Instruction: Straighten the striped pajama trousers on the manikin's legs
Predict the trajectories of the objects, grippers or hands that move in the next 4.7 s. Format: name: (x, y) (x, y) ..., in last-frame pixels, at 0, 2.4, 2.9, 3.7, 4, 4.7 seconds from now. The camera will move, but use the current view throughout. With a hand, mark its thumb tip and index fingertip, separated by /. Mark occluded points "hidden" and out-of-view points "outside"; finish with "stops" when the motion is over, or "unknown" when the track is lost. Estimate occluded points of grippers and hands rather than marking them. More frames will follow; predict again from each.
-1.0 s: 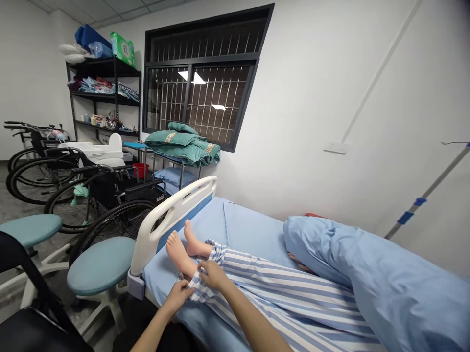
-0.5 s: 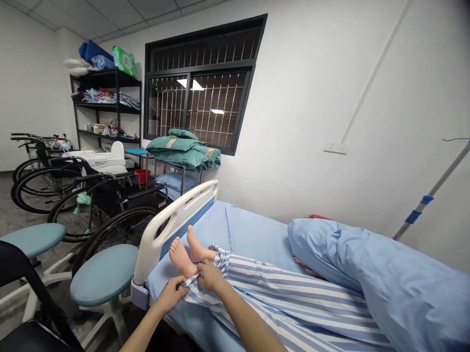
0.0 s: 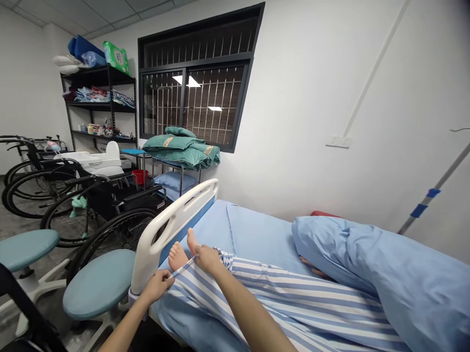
blue and white striped pajama trousers: (288, 303) (323, 331) (316, 328) (283, 298) (278, 294) (273, 293)

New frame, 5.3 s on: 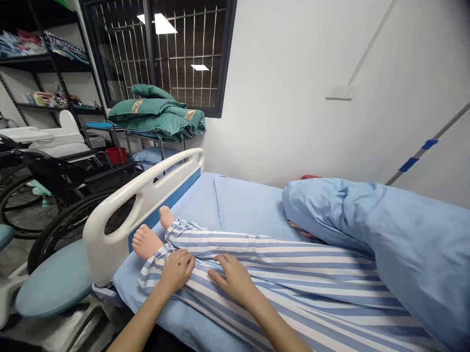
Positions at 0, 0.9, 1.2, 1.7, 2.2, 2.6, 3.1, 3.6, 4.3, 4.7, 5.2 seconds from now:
blue and white striped pajama trousers: (283, 284) (297, 288) stops
left hand: (192, 257)/(193, 262) (165, 264)/(175, 258) (172, 260)/(177, 254) (167, 246)/(174, 242) (169, 246)/(169, 248) (170, 248)/(168, 248) (169, 247)/(166, 247) (168, 251)/(167, 252) (174, 248)/(170, 248) stops
right hand: (212, 270)/(214, 263) (212, 275)/(217, 276) stops

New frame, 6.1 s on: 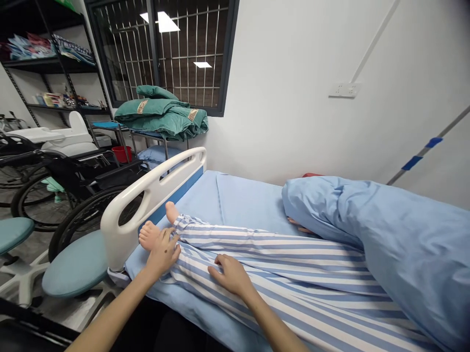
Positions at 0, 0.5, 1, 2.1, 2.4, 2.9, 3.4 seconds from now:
blue and white striped pajama trousers: (286, 278) (275, 273) stops
left hand: (177, 245)/(181, 239) (188, 242)/(190, 248) (191, 246)/(191, 249) (183, 240)/(181, 248) (183, 233)/(181, 243) (187, 243)/(185, 253) (192, 265)/(193, 274)

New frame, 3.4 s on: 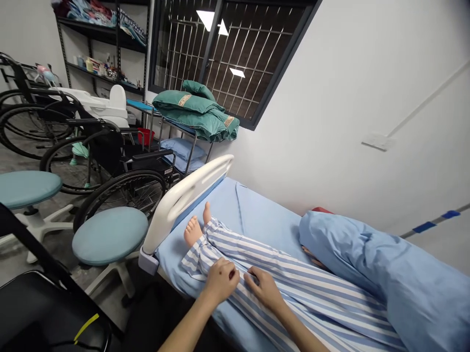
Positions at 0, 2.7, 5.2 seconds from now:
left hand: (234, 269)/(234, 278) (224, 291)/(224, 303) (230, 252)/(230, 256)

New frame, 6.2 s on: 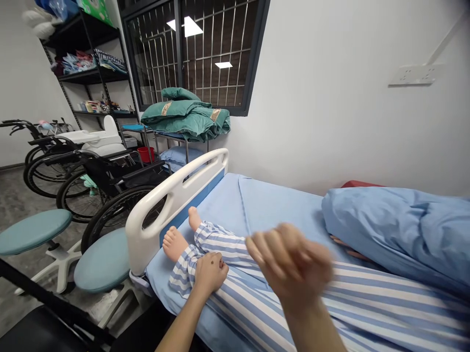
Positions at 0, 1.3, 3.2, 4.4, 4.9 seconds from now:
left hand: (222, 263)/(222, 267) (224, 220)/(224, 225) (202, 213)/(200, 215) (200, 220)/(198, 219) (196, 215)/(197, 213)

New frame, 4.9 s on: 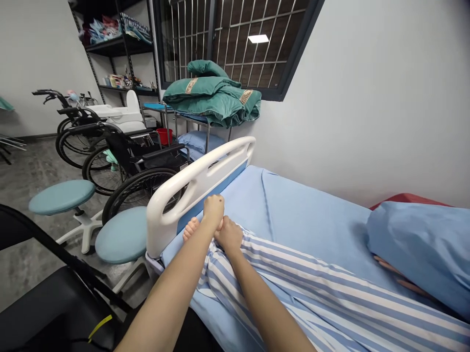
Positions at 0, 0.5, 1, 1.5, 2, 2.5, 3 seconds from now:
manikin foot: (218, 217) (210, 212) (213, 208) (218, 216) stops
left hand: (219, 208)/(220, 205) (223, 208)/(222, 212) (219, 217)/(219, 213) (216, 201)/(218, 196) (209, 219)/(210, 212) (194, 226)/(194, 222) unknown
right hand: (217, 225)/(223, 224) (218, 226)/(223, 225) (220, 225)/(223, 225) (218, 225)/(223, 225) (213, 228)/(222, 226) (202, 250)/(204, 229) (197, 264)/(201, 242)

